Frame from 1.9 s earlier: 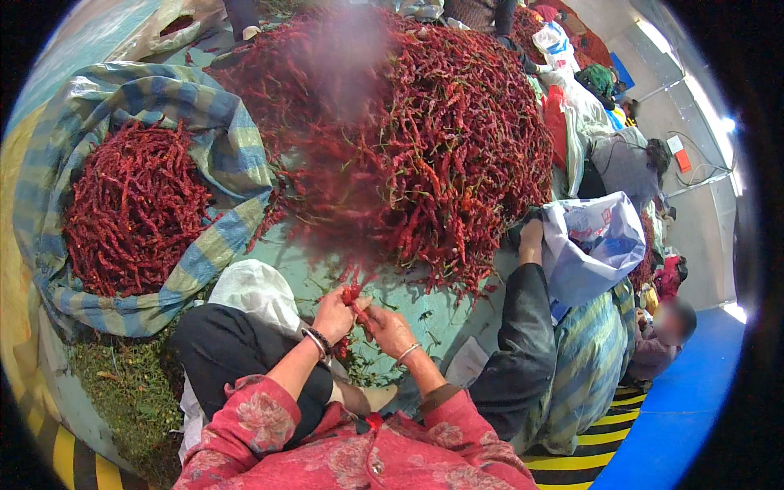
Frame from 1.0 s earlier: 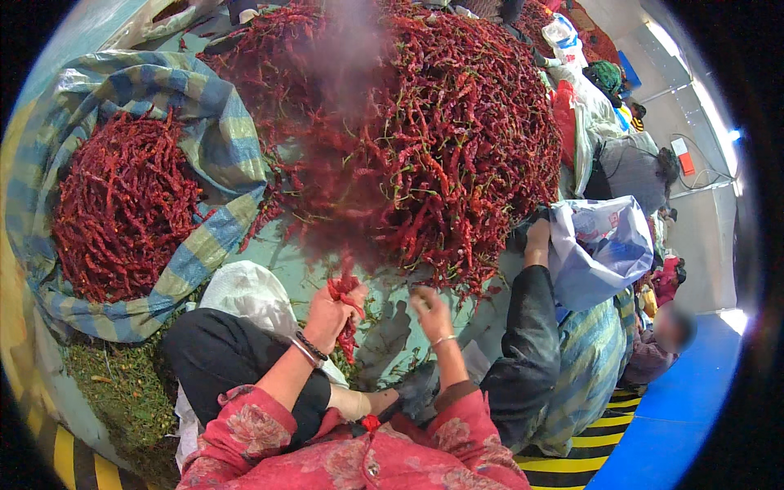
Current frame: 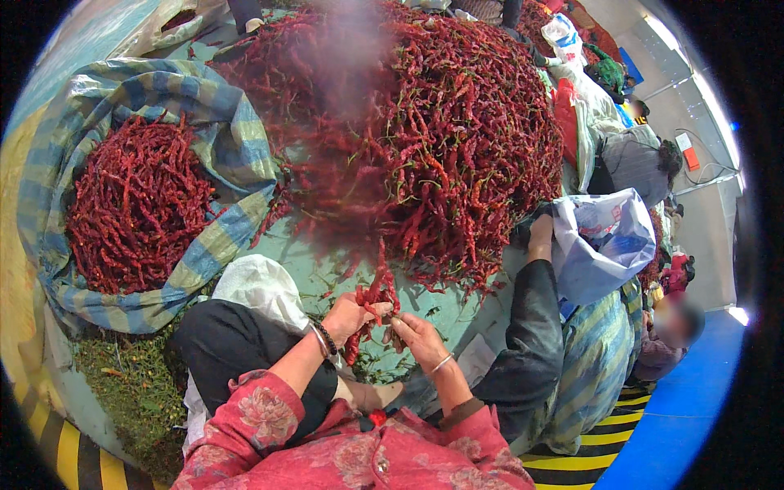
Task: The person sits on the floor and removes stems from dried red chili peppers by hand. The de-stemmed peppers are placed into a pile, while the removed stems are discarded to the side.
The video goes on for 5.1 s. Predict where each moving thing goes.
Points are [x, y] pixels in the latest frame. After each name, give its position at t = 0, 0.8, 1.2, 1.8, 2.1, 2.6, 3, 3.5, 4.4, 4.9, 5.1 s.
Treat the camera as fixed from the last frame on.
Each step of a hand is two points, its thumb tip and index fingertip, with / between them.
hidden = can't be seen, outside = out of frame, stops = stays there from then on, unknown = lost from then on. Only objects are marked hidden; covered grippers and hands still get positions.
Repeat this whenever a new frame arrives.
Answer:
bunch of dried red chili peppers: [361, 311] [335, 296] [342, 291] [349, 294] [354, 304] [349, 294] [329, 282] [326, 279] [330, 278] [344, 285] [314, 277]
thin dried red chili pepper: hidden hidden [403, 243] [382, 260] [379, 284] [381, 263] hidden hidden hidden hidden hidden
left hand: [387, 307]/[385, 307] [356, 284]/[350, 293] [362, 279]/[357, 286] [370, 285]/[366, 283] [373, 305]/[367, 302] [364, 291]/[359, 279] [347, 276]/[336, 266] [346, 269]/[343, 268] [349, 278]/[342, 277] [359, 288]/[357, 290] [327, 274]/[325, 274]
right hand: [393, 321]/[384, 327] [367, 369]/[357, 353] [398, 258]/[399, 259] [380, 303]/[381, 306] [363, 338]/[368, 332] [380, 311]/[379, 309] [385, 308]/[386, 294] [395, 266]/[405, 271] [379, 249]/[387, 246] [363, 322]/[363, 318] [363, 334]/[359, 323]

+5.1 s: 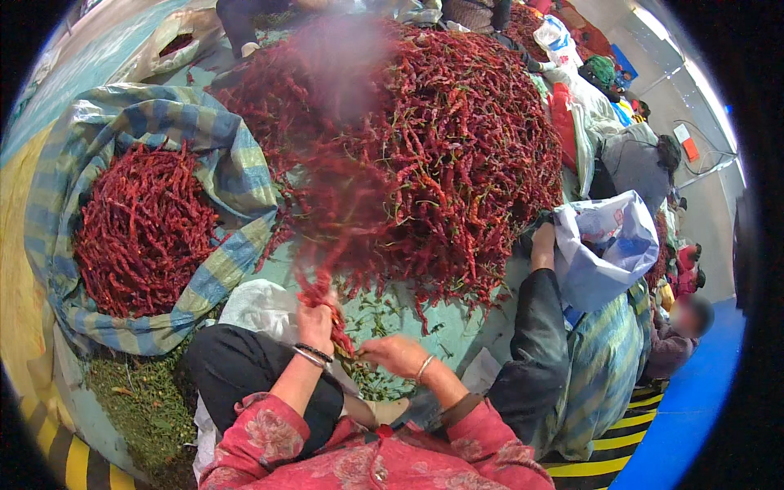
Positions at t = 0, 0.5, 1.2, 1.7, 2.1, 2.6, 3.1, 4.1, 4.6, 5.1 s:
bunch of dried red chili peppers: [321, 299] [316, 296] [324, 298] [347, 308] [335, 300] [351, 309] [332, 297] [330, 294] [336, 300] [312, 296]
small dark chili pepper: hidden hidden [383, 314] [366, 324] hidden hidden hidden hidden hidden hidden
dried red chili pepper: hidden hidden hidden hidden hidden hidden hidden [390, 284] [361, 311] hidden
left hand: [334, 295]/[332, 295] [333, 292]/[323, 289] [342, 293]/[334, 287] [363, 304]/[362, 301] [352, 296]/[346, 293] [371, 311]/[366, 300] [352, 299]/[345, 287] [352, 295]/[340, 287] [354, 303]/[346, 293] [336, 289]/[325, 283]
right hand: [370, 353]/[366, 343] [375, 301]/[367, 293] [383, 321]/[395, 315] [370, 333]/[373, 328] [392, 333]/[397, 324] [375, 332]/[380, 326] [392, 297]/[388, 288] [389, 297]/[398, 294] [362, 319]/[361, 312] [369, 289]/[375, 282]

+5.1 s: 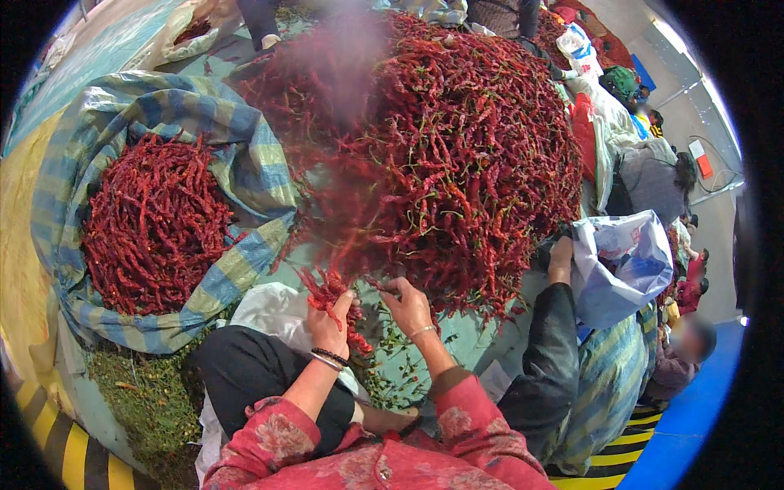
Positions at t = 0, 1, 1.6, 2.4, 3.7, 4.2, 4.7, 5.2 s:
bunch of dried red chili peppers: [330, 300] [320, 295] [364, 311] [286, 290] [316, 286] [307, 284] [332, 279] [349, 289]
dried red chili pepper: hidden hidden hidden hidden [333, 203] [352, 205] [368, 281] [365, 286]
left hand: [354, 294]/[344, 287] [345, 290]/[326, 282] [384, 318]/[382, 303] [306, 286]/[300, 285] [339, 286]/[321, 280] [328, 279]/[315, 275] [352, 286]/[346, 272] [372, 300]/[370, 285]
right hand: [387, 294]/[394, 287] [351, 263]/[359, 255] [391, 297]/[398, 301] [334, 236]/[338, 232] [346, 222]/[342, 217] [373, 205]/[375, 199] [379, 263]/[384, 270] [373, 281]/[379, 281]

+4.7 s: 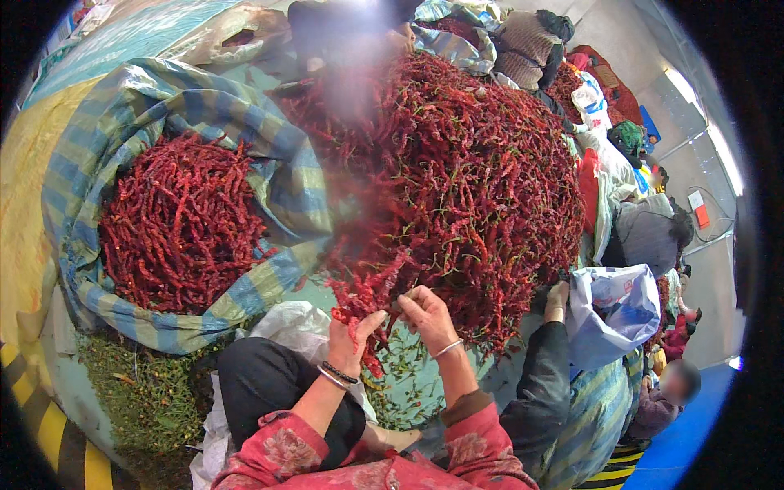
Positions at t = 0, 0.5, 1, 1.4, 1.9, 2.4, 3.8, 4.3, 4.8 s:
bunch of dried red chili peppers: [361, 306] [374, 317] [338, 310] [338, 306] [353, 306] [380, 313] [346, 302] [334, 302] [365, 303]
dried red chili pepper: hidden hidden hidden [370, 271] [389, 296] [401, 311] hidden hidden hidden
dried red chili pepper: hidden hidden hidden hidden hidden hidden [389, 236] [391, 272] [421, 313]
left hand: [380, 315]/[374, 301] [395, 329]/[393, 315] [358, 310]/[357, 311] [359, 307]/[354, 305] [380, 311]/[370, 296] [400, 327]/[387, 300] [369, 308]/[350, 303] [358, 301]/[340, 293] [389, 318]/[381, 301]
right hand: [405, 296]/[407, 303] [396, 312]/[401, 312] [386, 311]/[386, 300] [381, 271]/[390, 268] [408, 290]/[412, 294] [412, 300]/[415, 303] [404, 241]/[402, 237] [418, 267]/[420, 264] [428, 294]/[432, 291]

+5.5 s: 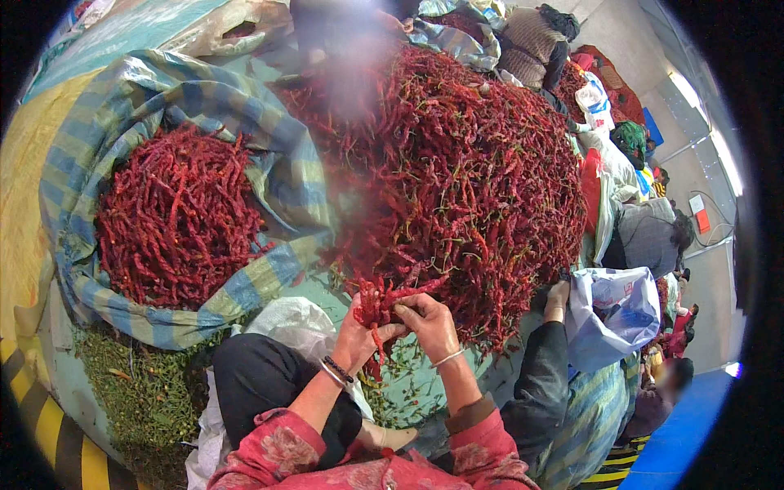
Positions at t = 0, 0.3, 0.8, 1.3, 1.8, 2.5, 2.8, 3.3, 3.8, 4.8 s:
bunch of dried red chili peppers: [375, 309] [375, 316] [365, 319] [327, 301] [374, 326] [341, 305] [372, 313] [376, 317] [342, 302] [356, 304]
dried red chili pepper: hidden hidden hidden hidden hidden [371, 269] [404, 296] hidden hidden hidden
left hand: [402, 328]/[392, 300] [395, 329]/[393, 312] [384, 323]/[378, 316] [353, 304]/[343, 295] [397, 341]/[392, 329] [365, 311]/[351, 300] [389, 323]/[381, 302] [394, 338]/[384, 315] [367, 308]/[356, 297] [377, 317]/[371, 300]
right hand: [400, 308]/[400, 305] [397, 317]/[399, 317] [394, 304]/[389, 287] [370, 268]/[373, 264] [384, 299]/[383, 291] [373, 266]/[377, 259] [399, 302]/[397, 300] [352, 297]/[354, 289] [368, 286]/[369, 285] [389, 306]/[391, 297]

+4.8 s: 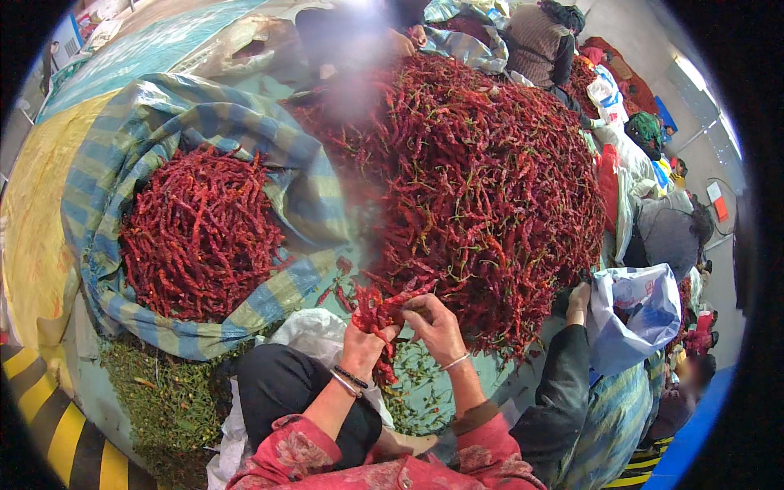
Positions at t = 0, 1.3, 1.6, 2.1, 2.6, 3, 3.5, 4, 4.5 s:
bunch of dried red chili peppers: [376, 315] [170, 190] hidden hidden hidden hidden hidden hidden hidden
short dried red chili pepper: hidden hidden hidden [379, 309] [395, 338] [399, 338] [342, 303] [355, 310] [376, 330]
left hand: [396, 327]/[391, 311] [182, 192]/[154, 165] [186, 205]/[169, 174] [189, 213]/[175, 174] [394, 351]/[394, 331] [393, 349]/[397, 355] [351, 309]/[355, 307] [370, 316]/[365, 317] [378, 331]/[380, 324]
right hand: [409, 316]/[411, 307] [412, 372]/[415, 366] [404, 338]/[405, 327] [386, 318]/[388, 313] [409, 341]/[402, 334] [420, 310]/[422, 316] [384, 353]/[379, 345] [396, 327]/[404, 316] [382, 340]/[381, 333]

